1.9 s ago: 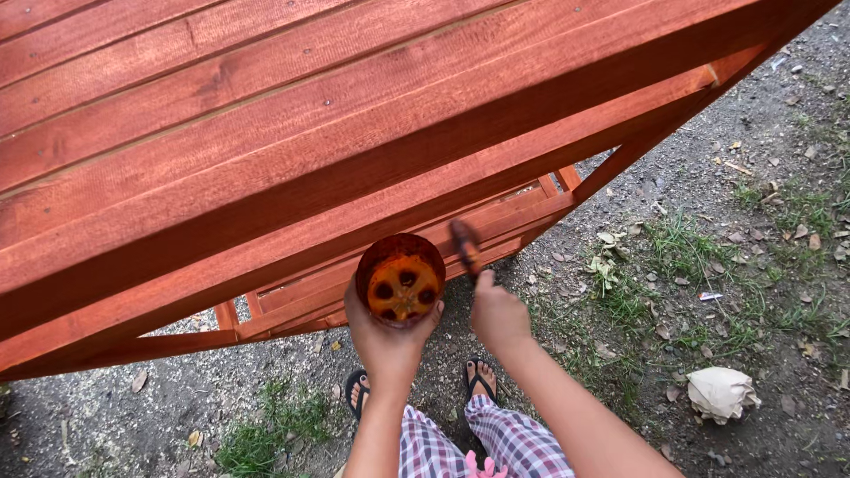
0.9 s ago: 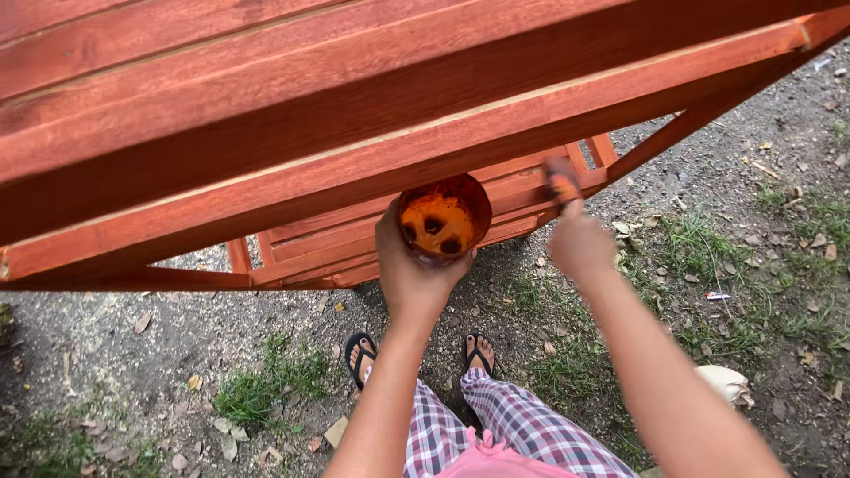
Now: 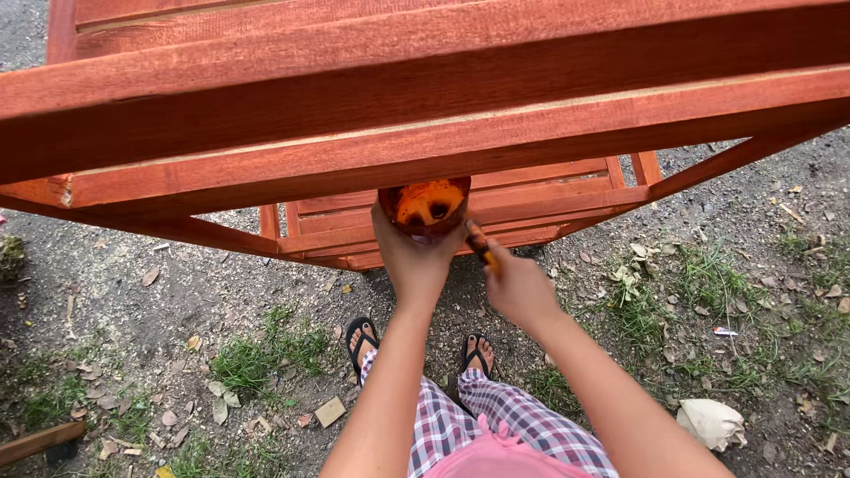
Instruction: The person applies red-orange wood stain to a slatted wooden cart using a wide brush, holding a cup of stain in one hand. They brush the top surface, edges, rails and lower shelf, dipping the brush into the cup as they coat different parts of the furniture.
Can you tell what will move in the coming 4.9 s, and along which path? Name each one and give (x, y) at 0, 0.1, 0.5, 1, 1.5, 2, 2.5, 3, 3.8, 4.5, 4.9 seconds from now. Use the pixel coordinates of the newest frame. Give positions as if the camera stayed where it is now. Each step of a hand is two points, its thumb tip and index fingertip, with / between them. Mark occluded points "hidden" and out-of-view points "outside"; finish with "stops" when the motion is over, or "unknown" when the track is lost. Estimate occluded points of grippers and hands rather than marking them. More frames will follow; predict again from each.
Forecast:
cut plastic bottle stain cup: (425, 207) (429, 207) (398, 219) (421, 210) (432, 208) (440, 213) (423, 222) (369, 228) (329, 260) (266, 234) (253, 205)
wide paintbrush with yellow and black handle: (479, 247) (516, 231) (552, 208) (643, 201) (504, 221) (494, 237) (646, 205) (516, 257) (776, 209) (475, 228) (661, 163)
left hand: (468, 221)/(396, 186) (465, 225)/(393, 185) (443, 227)/(375, 203) (455, 230)/(389, 194) (464, 228)/(392, 189) (473, 237)/(405, 199) (460, 248)/(390, 210) (408, 258)/(324, 216) (371, 307)/(279, 240) (328, 282)/(198, 211) (328, 262)/(180, 187)
right hand: (491, 273)/(494, 239) (531, 259)/(532, 227) (554, 246)/(568, 208) (635, 220)/(641, 199) (519, 242)/(512, 214) (499, 262)/(502, 222) (642, 237)/(651, 223) (529, 284)/(535, 273) (745, 237)/(762, 242) (493, 267)/(505, 233) (674, 205)/(691, 190)

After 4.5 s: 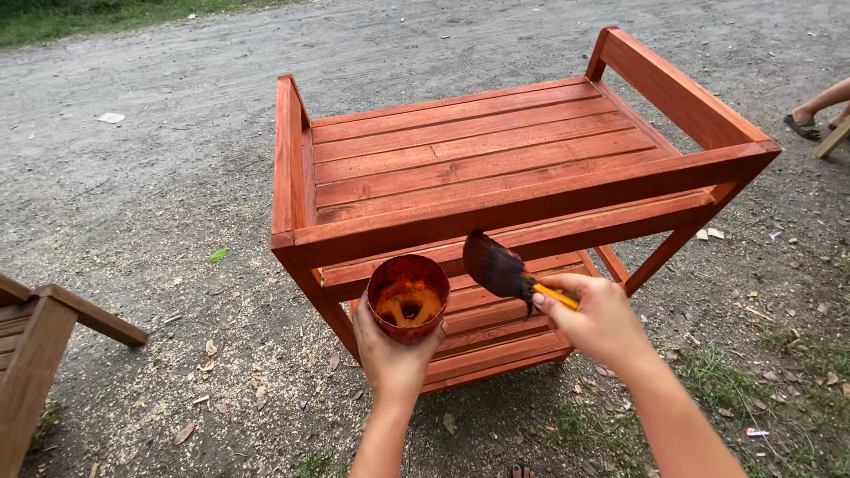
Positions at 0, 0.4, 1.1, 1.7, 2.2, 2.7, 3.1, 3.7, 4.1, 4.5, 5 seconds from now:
cut plastic bottle stain cup: (408, 297) (409, 278) (354, 296) (352, 293) (388, 203) (410, 190) (433, 176) (462, 152) (472, 137) (446, 136) (304, 224)
wide paintbrush with yellow and black handle: (522, 283) (607, 249) (484, 253) (640, 159) (578, 172) (548, 178) (505, 180) (482, 176) (495, 177) (510, 176) (497, 185)
left hand: (442, 325)/(372, 287) (446, 308)/(374, 270) (397, 310)/(325, 294) (400, 312)/(315, 280) (408, 218)/(338, 164) (425, 208)/(376, 157) (453, 195)/(407, 145) (453, 165)/(442, 129) (462, 154)/(460, 122) (432, 149)/(436, 110) (350, 247)/(241, 209)
right hand: (537, 299)/(538, 286) (621, 267)/(629, 262) (496, 277)/(498, 247) (642, 170)/(647, 164) (618, 133)/(606, 148) (532, 171)/(538, 177) (486, 182)/(483, 163) (461, 181)/(465, 162) (477, 182)/(482, 159) (490, 179)/(494, 170) (482, 176)/(488, 176)

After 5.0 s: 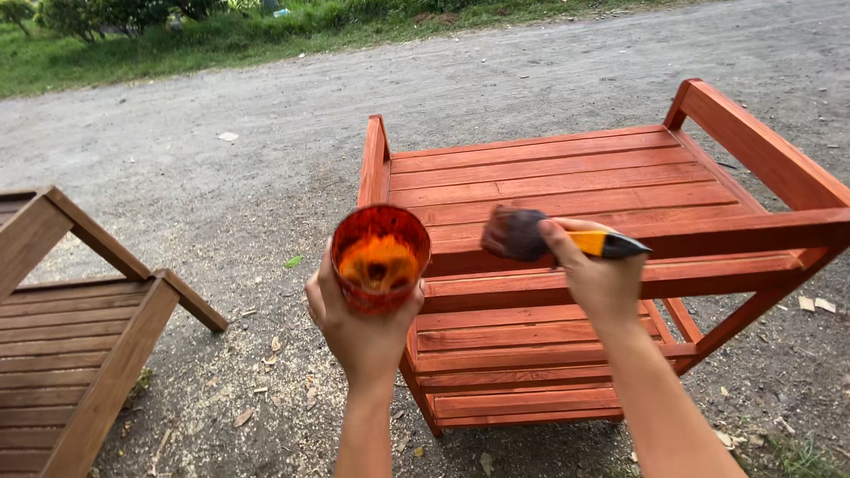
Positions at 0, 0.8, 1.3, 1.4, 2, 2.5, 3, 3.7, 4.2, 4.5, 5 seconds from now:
cut plastic bottle stain cup: (380, 259) (371, 332) (361, 348) (358, 352) (335, 365) (420, 327) (472, 314) (443, 327) (288, 355) (281, 317) (302, 231)
wide paintbrush with yellow and black handle: (563, 239) (606, 268) (566, 263) (552, 263) (480, 261) (559, 276) outside (727, 274) (418, 290) (376, 280) (369, 233)
left hand: (416, 283)/(332, 242) (411, 351)/(328, 323) (402, 368)/(319, 345) (398, 370)/(314, 349) (373, 379)/(287, 359) (451, 356)/(376, 310) (507, 349)/(437, 294) (489, 357)/(422, 307) (327, 387)/(255, 336) (314, 345)/(247, 290) (322, 259)/(277, 210)
right hand: (548, 229)/(555, 229) (590, 264)/(589, 240) (549, 262)/(544, 241) (542, 259)/(536, 240) (469, 263)/(462, 244) (554, 281)/(544, 258) outside (716, 272)/(724, 250) (411, 291)/(409, 270) (370, 279)/(364, 257) (368, 234)/(366, 213)

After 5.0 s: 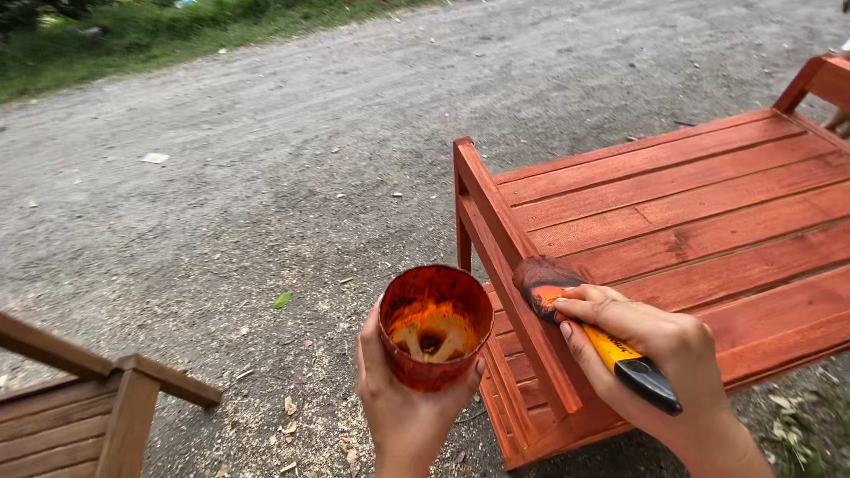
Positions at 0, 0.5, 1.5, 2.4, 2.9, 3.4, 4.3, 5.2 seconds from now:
cut plastic bottle stain cup: (434, 325) (374, 247) (436, 101) (427, 143) (412, 146) (400, 157) (395, 166) (390, 180)
wide paintbrush with yellow and black handle: (584, 327) (568, 311) (458, 178) (351, 302) (372, 292) (415, 277) (429, 364) (459, 455)
left hand: (476, 363)/(385, 299) (397, 283)/(349, 217) (442, 130)/(430, 73) (402, 168)/(445, 128) (388, 173)/(427, 133) (377, 187)/(415, 140) (371, 195)/(408, 153) (364, 210)/(406, 163)
right hand: (577, 327)/(565, 294) (552, 306)/(553, 281) (450, 179)/(455, 165) (359, 298)/(372, 295) (379, 283)/(392, 275) (411, 278)/(418, 260) (438, 360)/(442, 363) (472, 450)/(471, 466)

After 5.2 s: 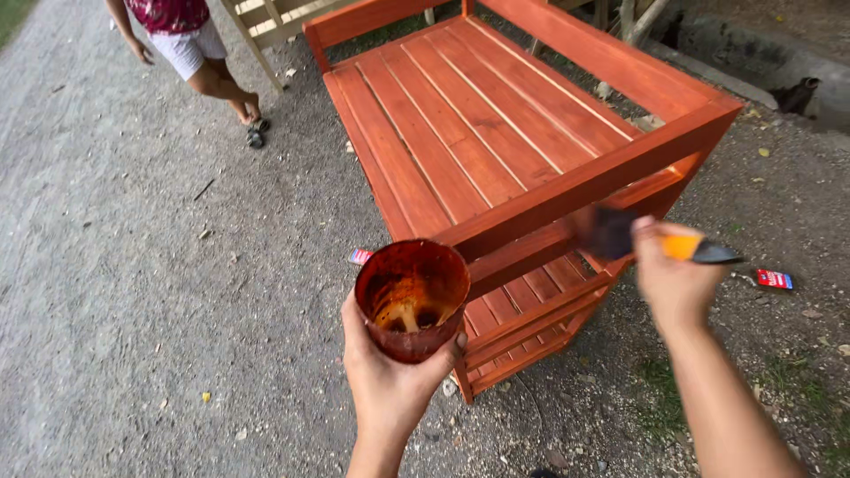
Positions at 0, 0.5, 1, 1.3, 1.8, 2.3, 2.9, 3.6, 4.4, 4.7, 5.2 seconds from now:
cut plastic bottle stain cup: (412, 299) (489, 309) (493, 312) (503, 305) (452, 336) (306, 391) (241, 345) (294, 178) (272, 111) (304, 108) (313, 100)
wide paintbrush with yellow and black handle: (647, 240) (582, 269) (692, 234) (616, 302) (621, 265) (483, 365) (355, 333) (368, 228) (350, 161) (400, 330) (366, 164)
left hand: (459, 334)/(385, 278) (532, 354)/(452, 278) (541, 350)/(459, 283) (554, 340)/(466, 279) (507, 372)/(423, 313) (358, 435)/(289, 363) (276, 385)/(229, 320) (309, 206)/(294, 164) (273, 143)/(272, 96) (302, 139)/(309, 96) (314, 131)/(315, 86)
right hand: (645, 223)/(649, 231) (572, 256)/(574, 255) (676, 227)/(691, 213) (603, 300)/(610, 287) (604, 266)/(623, 252) (470, 366)/(485, 344) (343, 330)/(358, 306) (355, 244)/(368, 209) (343, 176)/(350, 151) (394, 324)/(414, 318) (355, 171)/(364, 159)

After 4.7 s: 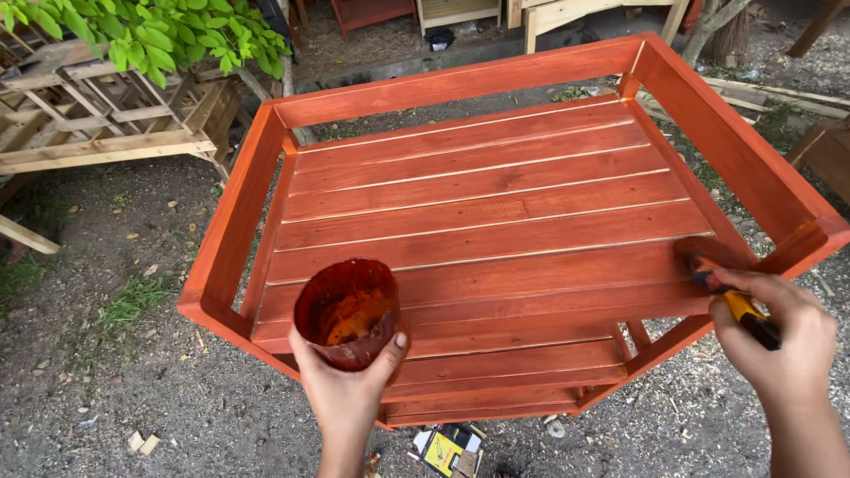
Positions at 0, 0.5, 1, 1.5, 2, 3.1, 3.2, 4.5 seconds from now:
cut plastic bottle stain cup: (347, 313) (324, 302) (260, 294) (326, 292) (304, 268) (314, 262) (310, 259) (283, 295)
wide paintbrush with yellow and black handle: (724, 292) (479, 273) (497, 262) (524, 264) (407, 239) (465, 239) (512, 221) (601, 206)
left hand: (403, 334)/(323, 300) (381, 321)/(298, 292) (315, 316)/(239, 283) (351, 331)/(286, 256) (340, 300)/(267, 242) (359, 286)/(284, 250) (355, 283)/(278, 247) (317, 328)/(263, 276)
right hand: (708, 302)/(711, 276) (473, 293)/(468, 273) (489, 277)/(493, 248) (515, 277)/(516, 253) (411, 264)/(399, 232) (457, 251)/(454, 233) (500, 237)/(501, 217) (590, 211)/(588, 201)

